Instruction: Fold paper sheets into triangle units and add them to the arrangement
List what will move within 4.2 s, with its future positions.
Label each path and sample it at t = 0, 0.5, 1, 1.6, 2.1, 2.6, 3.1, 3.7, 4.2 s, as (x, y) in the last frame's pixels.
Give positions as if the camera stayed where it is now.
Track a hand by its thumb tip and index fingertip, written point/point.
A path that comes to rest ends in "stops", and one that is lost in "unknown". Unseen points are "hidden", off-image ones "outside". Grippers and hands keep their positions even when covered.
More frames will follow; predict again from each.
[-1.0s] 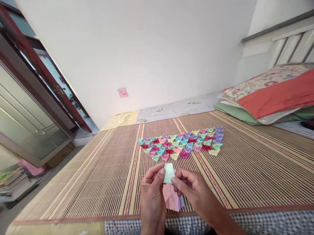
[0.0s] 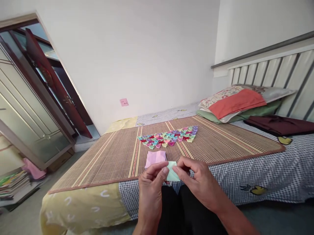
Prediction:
light green folded paper: (173, 172) (166, 175) (162, 170) (158, 168) (158, 168) (160, 169) (162, 171) (165, 168) (165, 170)
left hand: (168, 167)/(167, 163) (164, 169)/(161, 165) (161, 166)/(146, 154) (155, 165)/(152, 167) (154, 164)/(152, 166) (155, 162)/(156, 169) (160, 163)/(157, 167) (169, 170)/(171, 177) (168, 169)/(171, 174)
right hand: (173, 165)/(182, 178) (167, 176)/(178, 189) (165, 171)/(174, 183) (161, 161)/(162, 166) (161, 162)/(162, 167) (163, 164)/(165, 170) (163, 163)/(162, 166) (163, 155)/(166, 166) (162, 159)/(165, 166)

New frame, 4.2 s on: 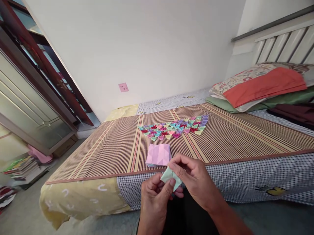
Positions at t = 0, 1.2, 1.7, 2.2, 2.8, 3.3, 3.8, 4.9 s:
light green folded paper: (171, 179) (170, 172) (174, 174) (173, 177) (173, 178) stops
left hand: (176, 177)/(178, 182) (169, 169)/(168, 174) (167, 171)/(168, 168) (174, 189)/(170, 171) (173, 190)/(169, 173) (168, 179)/(175, 177) (168, 178)/(174, 178) (169, 174)/(168, 176)
right hand: (168, 164)/(171, 172) (175, 167)/(178, 178) (180, 170)/(175, 169) (182, 178)/(175, 173) (180, 182)/(174, 172) (179, 176)/(173, 179) (175, 174)/(174, 181) (175, 170)/(176, 171)

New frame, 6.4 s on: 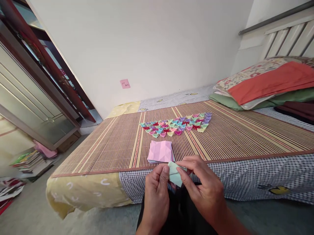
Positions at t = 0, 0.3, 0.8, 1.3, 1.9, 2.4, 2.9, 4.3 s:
light green folded paper: (175, 174) (174, 175) (175, 179) (173, 183) (170, 181) (175, 187) (167, 173) (166, 168)
left hand: (171, 165)/(178, 176) (170, 164)/(177, 178) (171, 170)/(179, 177) (172, 174)/(177, 179) (165, 173)/(170, 173) (170, 179)/(172, 186) (161, 174)/(161, 181) (156, 171)/(161, 177)
right hand: (181, 167)/(177, 166) (181, 167)/(179, 172) (179, 168)/(181, 176) (178, 173)/(178, 183) (176, 172)/(178, 183) (176, 172)/(177, 184) (162, 178)/(167, 182) (169, 175)/(171, 184)

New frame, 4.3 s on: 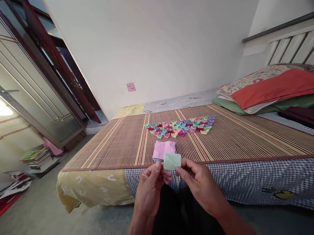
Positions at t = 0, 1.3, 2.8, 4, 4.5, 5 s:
light green folded paper: (172, 162) (171, 161) (179, 172) (172, 172) (172, 170) (171, 169)
left hand: (163, 163)/(167, 169) (172, 167)/(174, 175) (177, 175)/(174, 185) (165, 172)/(166, 170) (167, 172)/(173, 172) (168, 171)/(169, 170)
right hand: (175, 167)/(177, 176) (168, 167)/(170, 171) (171, 170)/(177, 175) (180, 172)/(174, 168) (178, 173)/(175, 175) (176, 171)/(175, 176)

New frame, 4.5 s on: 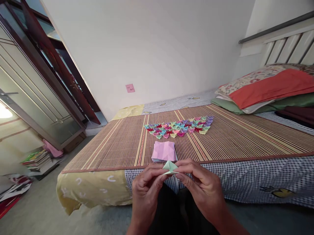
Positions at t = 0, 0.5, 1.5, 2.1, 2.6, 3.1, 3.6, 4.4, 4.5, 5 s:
light green folded paper: (170, 170) (169, 169) (172, 176) (172, 176) (172, 171) (174, 177) (174, 168) (172, 162) (174, 164) (180, 166)
left hand: (165, 172)/(171, 172) (166, 171)/(167, 170) (170, 170)/(169, 168) (177, 173)/(175, 181) (172, 167)/(173, 173) (174, 167)/(176, 177) (171, 162)/(172, 168) (171, 157)/(171, 165) (172, 156)/(173, 164) (176, 159)/(184, 163)
right hand: (176, 172)/(173, 174) (174, 170)/(173, 175) (172, 167)/(173, 174) (172, 165)/(174, 177) (176, 168)/(178, 179) (177, 167)/(184, 178) (173, 162)/(181, 174) (176, 165)/(178, 173) (180, 161)/(180, 168) (185, 163)/(176, 163)

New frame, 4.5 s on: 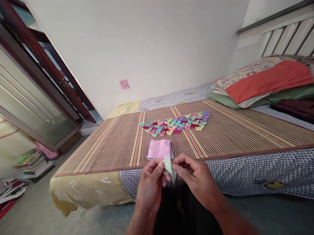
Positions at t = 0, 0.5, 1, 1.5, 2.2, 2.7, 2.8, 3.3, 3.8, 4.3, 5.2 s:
light green folded paper: (168, 166) (174, 169) (173, 172) (174, 174) (174, 174) (168, 170) (169, 170) (166, 168) (167, 168) (168, 169) (167, 171)
left hand: (166, 159)/(167, 167) (169, 162)/(178, 165) (171, 164)/(179, 166) (172, 164)/(181, 173) (172, 166)/(175, 160) (165, 163)/(167, 175) (166, 162)/(167, 176) (164, 161)/(164, 175) (164, 160)/(164, 174) (168, 163)/(164, 179) (167, 176)/(166, 166)
right hand: (174, 164)/(174, 170) (179, 166)/(169, 166) (177, 165)/(172, 168) (179, 167)/(168, 168) (172, 167)/(171, 174) (172, 167)/(174, 179) (172, 167)/(176, 178) (170, 172)/(171, 182) (168, 173)/(172, 182) (165, 172)/(171, 176) (172, 171)/(170, 169)

